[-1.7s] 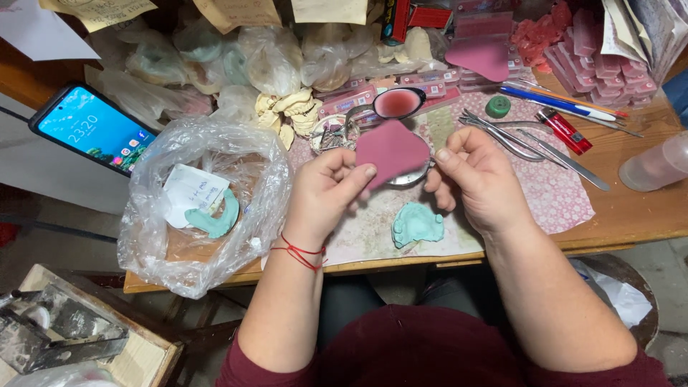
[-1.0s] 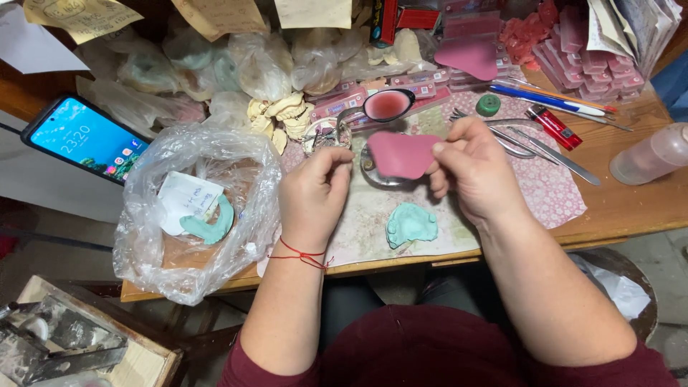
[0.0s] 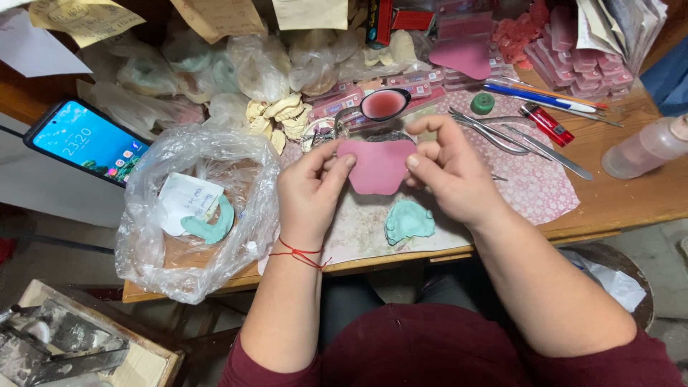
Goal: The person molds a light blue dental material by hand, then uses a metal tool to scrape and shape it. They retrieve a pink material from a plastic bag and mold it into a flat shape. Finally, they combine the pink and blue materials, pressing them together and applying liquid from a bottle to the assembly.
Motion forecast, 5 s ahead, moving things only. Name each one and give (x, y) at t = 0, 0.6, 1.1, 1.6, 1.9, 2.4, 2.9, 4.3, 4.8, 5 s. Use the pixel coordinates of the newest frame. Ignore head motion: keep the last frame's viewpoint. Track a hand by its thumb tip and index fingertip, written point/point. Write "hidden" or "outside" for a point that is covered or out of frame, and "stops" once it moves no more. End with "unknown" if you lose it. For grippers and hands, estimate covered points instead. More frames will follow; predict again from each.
pink wax sheet: (377, 166) (404, 148) (374, 143) (388, 159) (411, 151) (382, 142) (385, 158) (378, 163) (413, 144) (400, 159)
left hand: (347, 157)/(343, 144) (368, 166)/(375, 165) (338, 158)/(344, 159) (348, 169)/(355, 169) (373, 169)/(377, 172) (346, 155)/(348, 161) (342, 169)/(350, 170) (343, 162)/(337, 158) (340, 157)/(332, 154) (338, 156)/(332, 156)
right hand: (411, 161)/(415, 130) (444, 142)/(439, 143) (417, 147)/(417, 151) (436, 161)/(433, 164) (458, 148)/(458, 154) (423, 143)/(430, 149) (429, 163)/(436, 170) (419, 159)/(419, 151) (445, 134)/(470, 122) (435, 144)/(459, 131)

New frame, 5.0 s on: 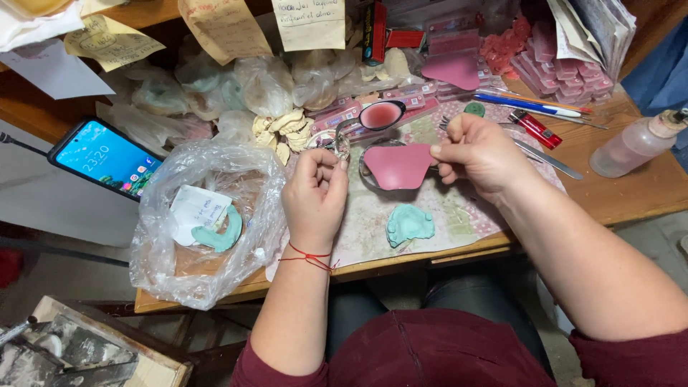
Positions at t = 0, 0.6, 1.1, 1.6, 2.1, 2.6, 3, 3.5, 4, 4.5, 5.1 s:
pink wax sheet: (398, 166) (399, 165) (368, 158) (397, 154) (376, 151) (382, 163) (411, 161) (372, 167) (375, 175) (367, 157) (401, 158)
left hand: (339, 164)/(334, 164) (340, 163)/(336, 161) (338, 161)/(334, 148) (367, 170)/(374, 168) (343, 161)/(351, 159) (347, 168)/(352, 168) (374, 174)/(379, 175) (340, 163)/(334, 160) (344, 165)/(335, 160) (342, 162)/(337, 140) (370, 170)/(375, 167)
right hand: (431, 150)/(452, 138) (431, 150)/(452, 138) (404, 140)/(407, 124) (435, 141)/(430, 143) (415, 153)/(418, 155) (421, 165)/(423, 169) (452, 153)/(453, 155) (410, 155)/(409, 148) (402, 154)/(414, 139) (405, 152)/(398, 141) (440, 146)/(433, 144)

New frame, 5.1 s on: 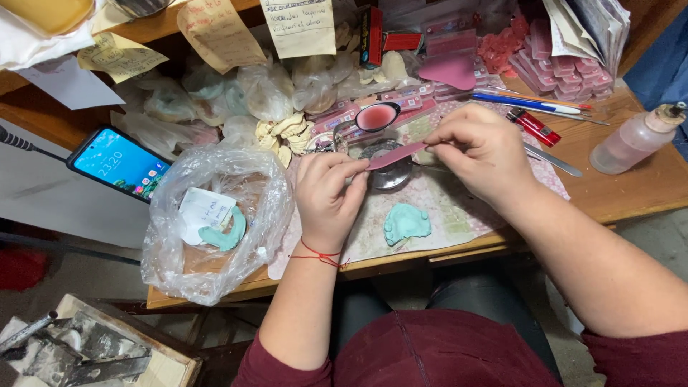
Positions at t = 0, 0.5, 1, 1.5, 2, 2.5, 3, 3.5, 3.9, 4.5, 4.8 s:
pink wax sheet: (396, 156) (386, 149) (366, 158) (375, 172) (357, 161) (384, 155) (390, 149) (366, 159) (403, 204) (412, 218) (412, 218)
left hand: (365, 168)/(369, 165) (350, 162)/(356, 164) (329, 164)/(332, 163) (343, 166)/(335, 161) (326, 159)/(316, 139) (353, 169)/(356, 164) (358, 162)/(361, 164) (328, 167)/(333, 166) (372, 211)/(370, 206) (384, 234)/(384, 236) (392, 235)/(388, 238)
right hand: (435, 144)/(428, 141) (427, 141)/(426, 146) (405, 155)/(403, 156) (403, 151)/(417, 135) (393, 160)/(391, 130) (424, 143)/(416, 140) (431, 130)/(425, 130) (406, 150)/(401, 150) (440, 182)/(441, 178) (445, 217)/(441, 225) (445, 218)/(441, 225)

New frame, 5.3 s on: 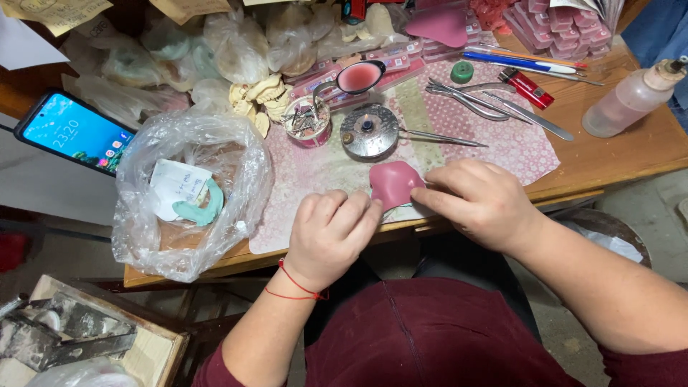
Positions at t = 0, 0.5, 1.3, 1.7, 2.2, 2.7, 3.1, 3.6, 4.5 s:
pink wax sheet: (394, 184) (392, 180) (395, 186) (426, 213) (431, 221) (430, 225) (426, 231) (414, 235) (400, 214)
light blue dental cast: hidden hidden (377, 199) (401, 205) (410, 208) (406, 210) (401, 214) (401, 250) (414, 233)
left hand: (379, 209)/(377, 207) (391, 214)/(389, 201) (383, 205)/(356, 164) (401, 210)/(386, 179) (405, 214)/(399, 195) (406, 219)/(391, 202) (401, 218)/(381, 204) (395, 223)/(363, 195) (411, 238)/(401, 222)
right hand: (426, 195)/(419, 194) (409, 217)/(399, 198) (408, 229)/(399, 204) (411, 224)/(409, 178) (421, 221)/(420, 208) (417, 219)/(413, 210) (416, 214)/(402, 206) (432, 234)/(415, 222) (414, 238)/(414, 216)

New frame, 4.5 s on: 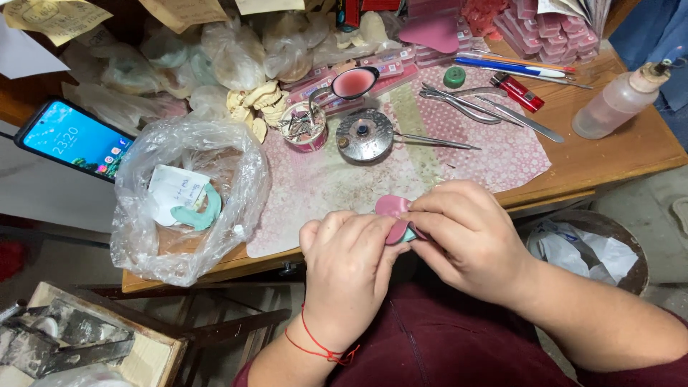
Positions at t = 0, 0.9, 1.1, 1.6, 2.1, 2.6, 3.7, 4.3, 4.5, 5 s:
pink wax sheet: (393, 216) (407, 241) (404, 249) (405, 259) (406, 257) (408, 250) (423, 231) (407, 203) (400, 194) (397, 193)
light blue dental cast: (407, 234) (402, 214) (398, 223) (392, 226) (390, 223) (392, 219) (410, 197) (385, 177) (377, 169) (375, 168)
translucent plastic bottle with nozzle: (615, 103) (615, 103) (615, 103) (615, 103) (615, 103) (615, 103) (615, 103) (596, 122) (497, 185) (449, 200)
left hand: (405, 239)/(395, 224) (412, 287)/(394, 196) (405, 242)/(395, 209) (398, 239)/(389, 211) (393, 233)/(388, 214) (405, 238)/(402, 229) (417, 222)/(422, 201) (401, 200)/(414, 179) (395, 198)/(404, 177) (395, 199)/(398, 159)
right hand: (407, 239)/(408, 218) (421, 230)/(429, 180) (420, 237)/(424, 187) (411, 242)/(413, 195) (408, 240)/(412, 196) (411, 233)/(420, 192) (450, 208)/(460, 173) (557, 134)/(604, 112) (479, 213)/(505, 166) (437, 223)/(449, 176)

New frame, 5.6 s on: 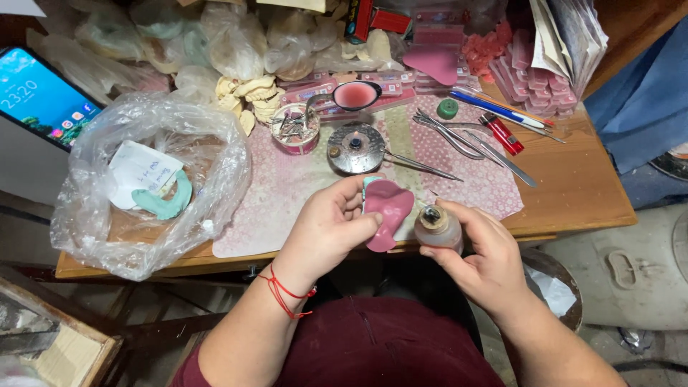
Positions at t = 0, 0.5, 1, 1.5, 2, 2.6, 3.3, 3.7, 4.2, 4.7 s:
pink wax sheet: (386, 213) (381, 210) (389, 230) (412, 255) (413, 268) (406, 268) (390, 231) (389, 215) (388, 211) (386, 211)
light blue dental cast: (368, 185) (360, 180) (374, 194) (405, 227) (414, 248) (405, 234) (379, 197) (380, 187) (378, 183) (376, 183)
translucent plastic bottle with nozzle: (437, 229) (436, 246) (595, 167) (614, 163) (614, 163) (614, 163) (614, 163) (505, 202) (435, 227) (435, 229)
left hand: (385, 219)/(392, 179) (375, 213)/(382, 177) (383, 214)/(392, 201) (398, 235)/(401, 213) (399, 254)/(402, 236) (404, 244)/(403, 223) (382, 227)/(388, 200) (380, 220)/(391, 184) (385, 216)/(391, 176) (382, 217)/(390, 177)
right hand: (423, 248)/(438, 202) (424, 268)/(434, 226) (567, 176)/(601, 162) (464, 261)/(492, 208) (414, 258)/(414, 239) (405, 254)/(405, 239) (579, 173)/(655, 152) (478, 219)/(511, 184) (421, 246)/(439, 200) (422, 247)/(438, 205)

